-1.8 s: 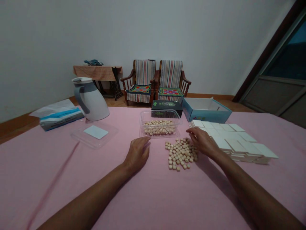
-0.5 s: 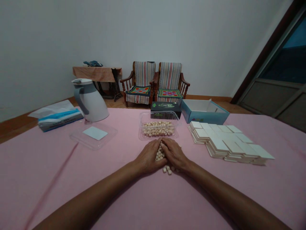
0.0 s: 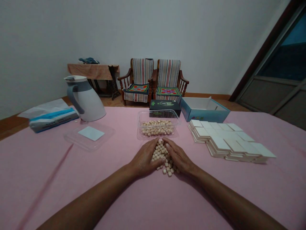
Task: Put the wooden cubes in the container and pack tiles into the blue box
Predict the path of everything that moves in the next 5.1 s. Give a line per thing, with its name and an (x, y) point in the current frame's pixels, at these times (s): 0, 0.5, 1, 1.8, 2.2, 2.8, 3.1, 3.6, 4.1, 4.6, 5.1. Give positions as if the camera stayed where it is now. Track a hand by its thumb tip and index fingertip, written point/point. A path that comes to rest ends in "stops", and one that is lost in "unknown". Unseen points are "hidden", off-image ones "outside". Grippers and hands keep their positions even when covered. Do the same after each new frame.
small wooden cube: hidden hidden hidden (164, 142) (168, 132) hidden hidden hidden hidden hidden hidden
small wooden cube: hidden hidden hidden hidden hidden (162, 142) (168, 129) hidden hidden hidden hidden
small wooden cube: hidden hidden hidden hidden hidden hidden hidden (171, 148) (175, 120) hidden hidden
left hand: (164, 161)/(160, 139) (143, 139)/(144, 135) (144, 141)/(143, 134) stops
right hand: (167, 147)/(162, 139) (174, 150)/(171, 148) (178, 143)/(173, 141) (167, 142)/(165, 142) (171, 133)/(168, 133) (165, 143)/(162, 143) (171, 130)/(167, 129) (176, 147)/(173, 149) (177, 121)/(175, 118) (163, 143)/(159, 145) (176, 122)/(173, 120)

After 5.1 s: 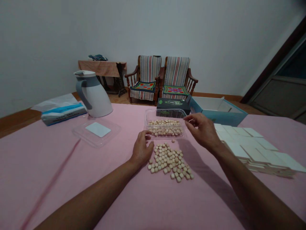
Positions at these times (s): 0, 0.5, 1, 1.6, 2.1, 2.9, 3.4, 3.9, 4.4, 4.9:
small wooden cube: (173, 141) (171, 139) (181, 133) hidden hidden hidden hidden hidden hidden hidden
small wooden cube: hidden hidden hidden (166, 145) (177, 117) hidden hidden hidden hidden hidden
small wooden cube: hidden hidden hidden hidden hidden hidden (167, 147) (177, 130) hidden hidden
small wooden cube: hidden hidden hidden hidden hidden hidden hidden hidden (169, 150) (180, 117)
right hand: (188, 123)/(184, 120) (175, 142)/(170, 142) (184, 135)/(179, 134) (169, 146)/(169, 145) (179, 119)/(177, 117) (182, 123)/(177, 118) (173, 145)/(169, 146) (180, 131)/(177, 133) (174, 151)/(169, 152) (184, 122)/(180, 117)

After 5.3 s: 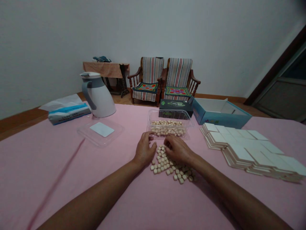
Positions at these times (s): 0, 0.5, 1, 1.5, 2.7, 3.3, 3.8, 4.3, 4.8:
small wooden cube: (165, 147) (177, 127) hidden hidden hidden hidden hidden hidden hidden
small wooden cube: hidden hidden (171, 145) (169, 119) hidden hidden hidden hidden hidden
small wooden cube: hidden hidden hidden hidden (160, 135) (169, 125) hidden hidden hidden
small wooden cube: hidden hidden hidden hidden hidden hidden (159, 149) (172, 119) hidden
left hand: (154, 144)/(155, 134) (153, 144)/(155, 134) (154, 144)/(155, 134) (153, 144)/(155, 134) (151, 145)/(155, 134) (149, 145)/(153, 134) (149, 143)/(152, 133) (149, 144)/(153, 136) (154, 151)/(161, 152)
right hand: (167, 148)/(165, 146) (179, 130)/(175, 127) (173, 145)/(172, 145) (175, 121)/(170, 117) (167, 136)/(161, 136) (174, 126)/(169, 125) (164, 149)/(160, 151) (174, 122)/(171, 117) (185, 146)/(183, 147)

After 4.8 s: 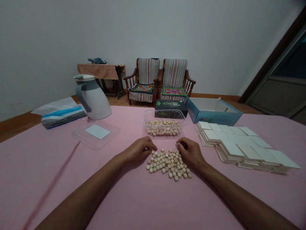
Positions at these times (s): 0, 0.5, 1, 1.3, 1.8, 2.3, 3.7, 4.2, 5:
small wooden cube: (153, 151) (153, 118) hidden hidden hidden hidden hidden hidden hidden
small wooden cube: hidden hidden (156, 152) (158, 125) hidden hidden hidden hidden hidden
small wooden cube: hidden hidden hidden hidden (157, 153) (158, 117) hidden hidden hidden
small wooden cube: hidden hidden hidden hidden hidden hidden (170, 155) (160, 120) hidden
left hand: (149, 151)/(157, 152) (154, 120)/(155, 114) (151, 153)/(156, 155) (156, 127)/(158, 125) (155, 156)/(159, 153) (158, 121)/(160, 117) (167, 158)/(172, 159) (159, 122)/(161, 119) (157, 124)/(158, 122)

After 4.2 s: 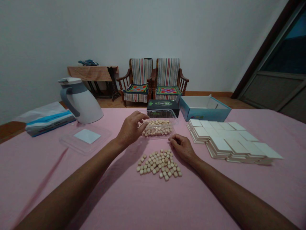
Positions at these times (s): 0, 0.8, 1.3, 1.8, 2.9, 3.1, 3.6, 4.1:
small wooden cube: hidden (142, 160) (142, 160) (146, 136) hidden hidden hidden hidden
left hand: (147, 123)/(149, 120) (145, 125)/(146, 123) (138, 160)/(147, 160) (142, 139)/(147, 139) (143, 126)/(147, 123) (146, 143)/(151, 143) (149, 153)/(151, 153) (151, 144)/(155, 143)

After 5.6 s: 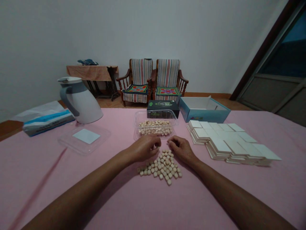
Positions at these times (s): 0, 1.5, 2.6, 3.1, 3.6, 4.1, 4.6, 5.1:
small wooden cube: hidden hidden (167, 152) (158, 121) hidden hidden hidden hidden
small wooden cube: hidden hidden hidden hidden (171, 153) (157, 120) hidden hidden
left hand: (157, 149)/(159, 149) (159, 158)/(163, 157) (165, 152)/(169, 153) (157, 124)/(161, 122) (169, 154)/(175, 153) (157, 122)/(160, 117) (153, 153)/(155, 152) (144, 146)/(146, 146)
right hand: (170, 143)/(168, 145) (171, 143)/(169, 145) (172, 139)/(171, 142) (171, 141)/(170, 143) (171, 138)/(172, 141) (171, 138)/(171, 141) (172, 143)/(170, 144) (181, 155)/(176, 157)

